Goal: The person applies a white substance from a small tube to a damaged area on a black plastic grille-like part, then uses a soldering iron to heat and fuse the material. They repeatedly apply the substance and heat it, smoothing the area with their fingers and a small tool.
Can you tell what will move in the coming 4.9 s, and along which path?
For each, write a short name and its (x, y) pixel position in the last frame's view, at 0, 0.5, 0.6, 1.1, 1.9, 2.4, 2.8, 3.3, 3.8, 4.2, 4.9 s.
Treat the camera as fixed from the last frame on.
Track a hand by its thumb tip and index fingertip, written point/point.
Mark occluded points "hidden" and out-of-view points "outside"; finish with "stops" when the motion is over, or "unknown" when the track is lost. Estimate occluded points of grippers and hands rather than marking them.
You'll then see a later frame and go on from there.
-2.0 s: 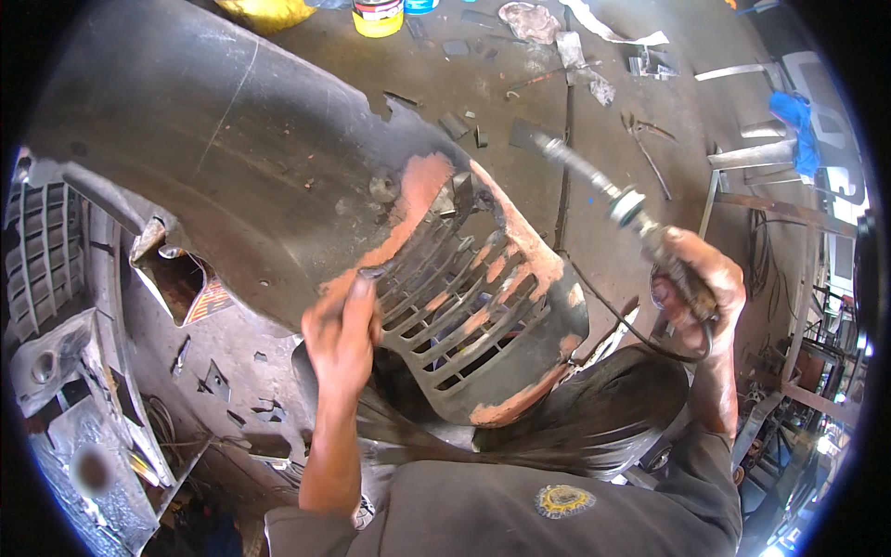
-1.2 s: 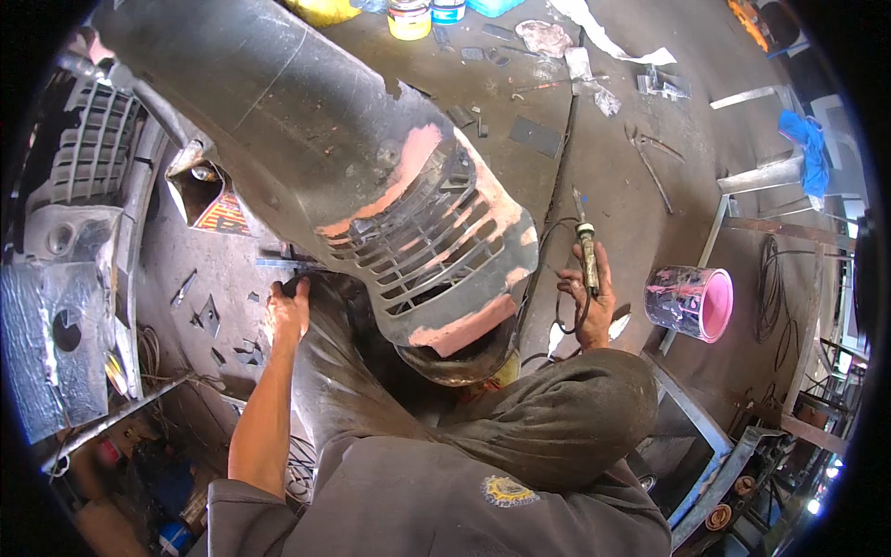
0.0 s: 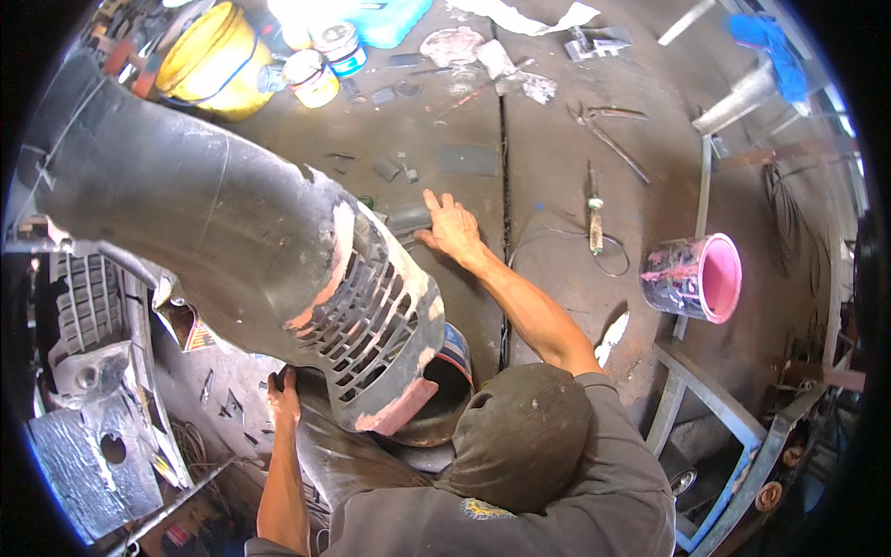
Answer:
large curved gray plastic piece: (408, 220) (431, 209) (441, 206) (446, 201) hidden hidden hidden hidden hidden hidden hidden
small curved gray plastic patch: (387, 170) (387, 170) (387, 170) (387, 170) hidden hidden hidden (397, 259) (381, 260) stops
left hand: (291, 369)/(272, 372) (297, 387)/(279, 380) (297, 385)/(277, 377) (296, 377)/(274, 371) (285, 404)/(283, 396) (334, 292)/(339, 283) (351, 275)/(359, 265) (367, 303)/(372, 282) (374, 298)/(376, 276) (373, 300)/(380, 271) (367, 298)/(377, 270)
right hand: (426, 235)/(433, 198) (476, 213)/(471, 200) (490, 211)/(484, 194) (470, 209)/(474, 205) (409, 170)/(408, 155) (453, 209)/(444, 209) (446, 204)/(436, 200) (420, 218)/(416, 221) (418, 226)/(415, 229) (413, 220)/(415, 230) (413, 218)/(415, 228)

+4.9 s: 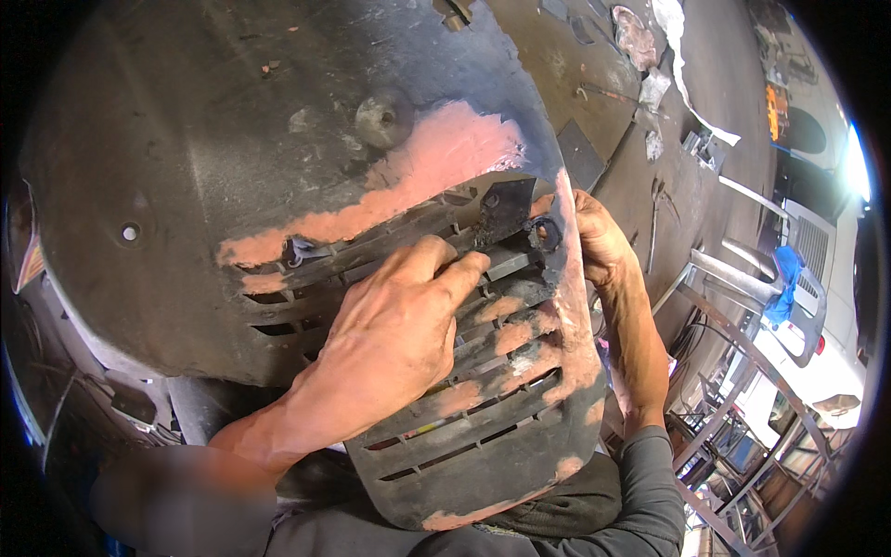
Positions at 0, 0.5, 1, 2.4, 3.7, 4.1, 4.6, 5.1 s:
small curved gray plastic patch: (507, 262) (506, 263) (504, 263) (503, 264) (525, 260) (519, 258) (587, 229) (639, 448)
left hand: (439, 303)/(474, 261) (438, 309)/(472, 270) (437, 309)/(465, 275) (430, 309)/(465, 270) (463, 305)/(476, 291) (462, 306)/(474, 294) (448, 308)/(471, 253) (628, 457)/(640, 409)
right hand: (547, 212)/(525, 214) (548, 222)/(527, 219) (545, 225)/(529, 221) (545, 228)/(528, 217) (569, 219)/(559, 210) (570, 216)/(558, 210) (607, 210)/(596, 204) (630, 416)/(635, 392)

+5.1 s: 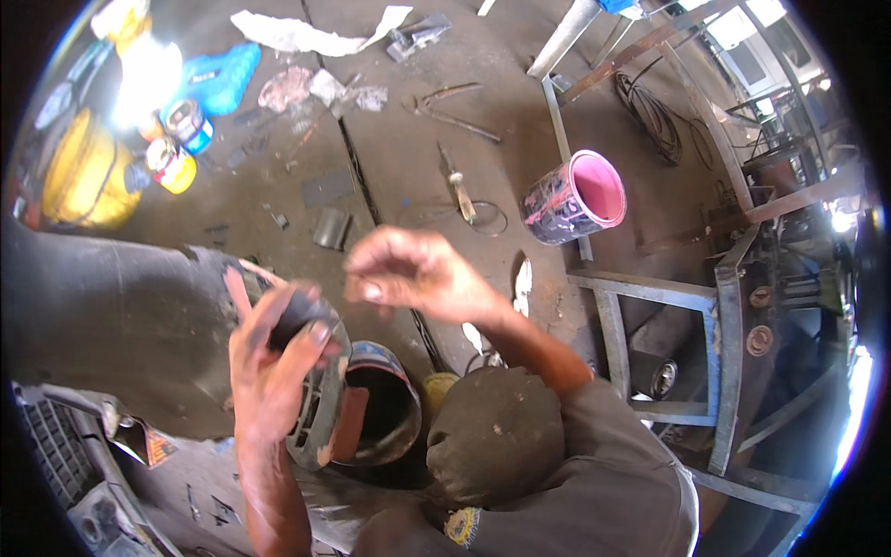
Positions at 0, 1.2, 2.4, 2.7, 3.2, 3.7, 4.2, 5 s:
small curved gray plastic patch: (299, 320) (375, 266) (484, 193) (472, 184) (430, 176) (233, 321) (291, 303) (281, 308)
long metal shears: (522, 290) (511, 322) (501, 277) (494, 265) (501, 260) (497, 293) hidden hidden
left hand: (318, 329)/(309, 296) (350, 250)/(359, 214) (478, 164)/(485, 165) (462, 153)/(469, 156) (422, 154)/(427, 150) (217, 328)/(210, 311) (281, 320)/(282, 295) (276, 323)/(275, 312)
right hand: (365, 293)/(359, 274) (503, 362)/(511, 342) (505, 387)/(503, 330) (500, 378)/(498, 329) (488, 344)/(498, 325) (522, 321)/(528, 310) (323, 259)/(320, 260) (303, 277)/(300, 276)

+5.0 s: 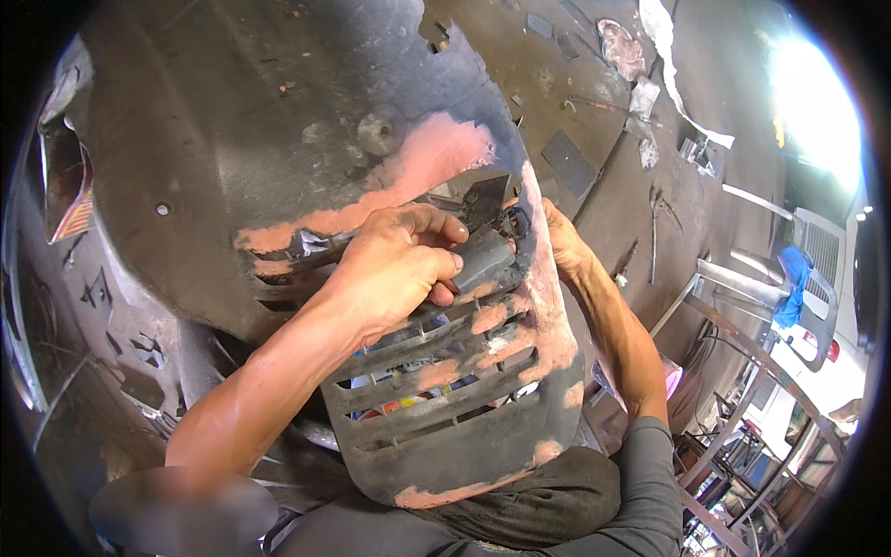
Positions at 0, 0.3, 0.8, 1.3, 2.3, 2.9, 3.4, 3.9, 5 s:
left hand: (457, 265)/(460, 244) (456, 264)/(455, 248) (452, 245)/(450, 233) (455, 250)/(459, 239) (429, 298)/(449, 262) (435, 302)/(460, 268) (410, 292)/(451, 236) (413, 296)/(460, 266) (406, 299)/(448, 282)
right hand: (511, 241)/(503, 229) (515, 234)/(500, 224) (519, 226)/(503, 227) (502, 222)/(494, 220) (520, 223)/(516, 219) (530, 222)/(525, 225) (527, 222)/(518, 217) (527, 224)/(520, 218) (533, 228)/(527, 211)

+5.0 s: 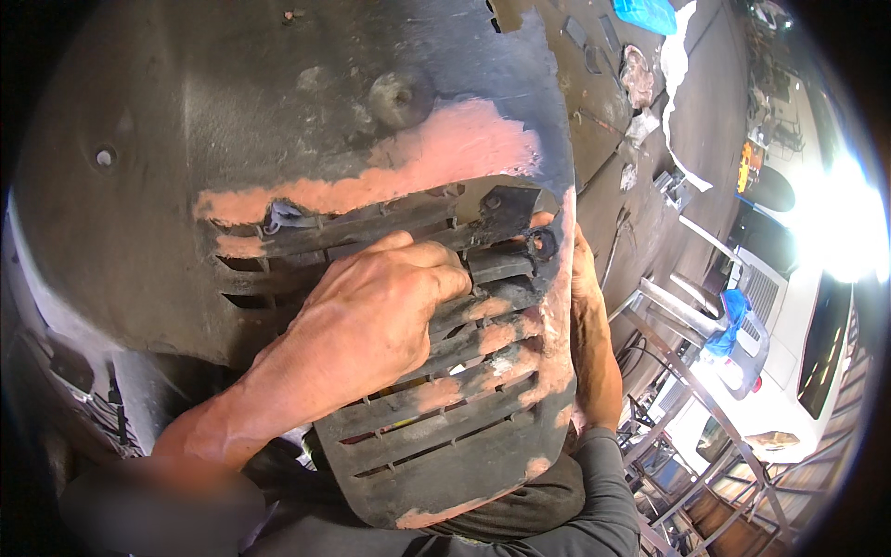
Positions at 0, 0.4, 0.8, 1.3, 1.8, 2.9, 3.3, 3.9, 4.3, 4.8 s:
left hand: (405, 305)/(452, 290) (415, 310)/(473, 289) (412, 308)/(472, 289) (398, 296)/(462, 240) (415, 297)/(462, 230) (406, 309)/(477, 243) (408, 310)/(477, 240) (407, 309)/(473, 245) (410, 310)/(474, 257) (409, 309)/(472, 260)

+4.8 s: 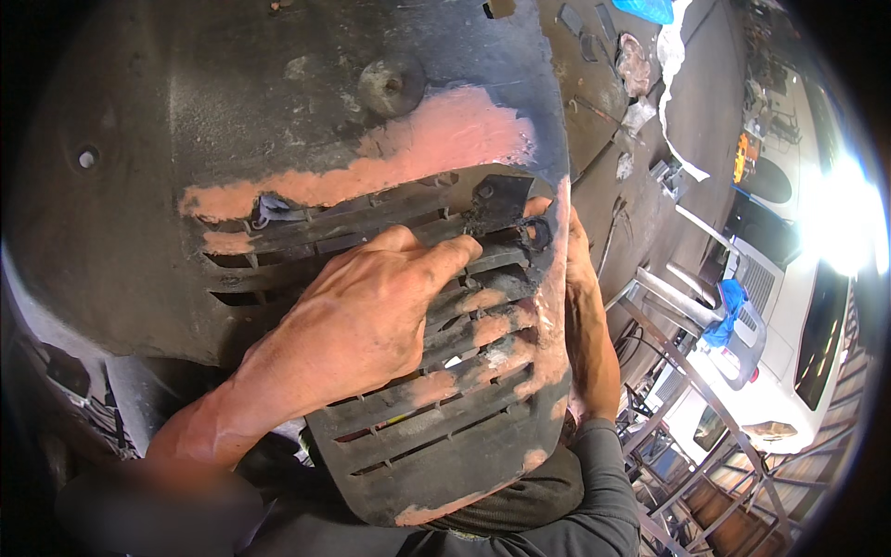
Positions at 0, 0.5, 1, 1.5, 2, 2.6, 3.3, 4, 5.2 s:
small curved gray plastic patch: (498, 255) (487, 250) (555, 231) (650, 461) (690, 518) (688, 547) (602, 554) outside outside
long metal shears: hidden hidden hidden (585, 513) (481, 359) (563, 545) outside (501, 545) (497, 545)
left hand: (401, 302)/(465, 251) (398, 299)/(458, 248) (500, 315)/(503, 245) (653, 473)/(643, 452) (686, 529)/(690, 506) outside/(686, 532) outside/(605, 545) outside outside
right hand: (523, 228)/(515, 214) (506, 225)/(499, 206) (574, 240)/(577, 226) (569, 379)/(593, 374) (406, 371)/(428, 366) (482, 513)/(485, 481) outside/(453, 529) (416, 540)/(439, 529) (413, 545)/(435, 529)

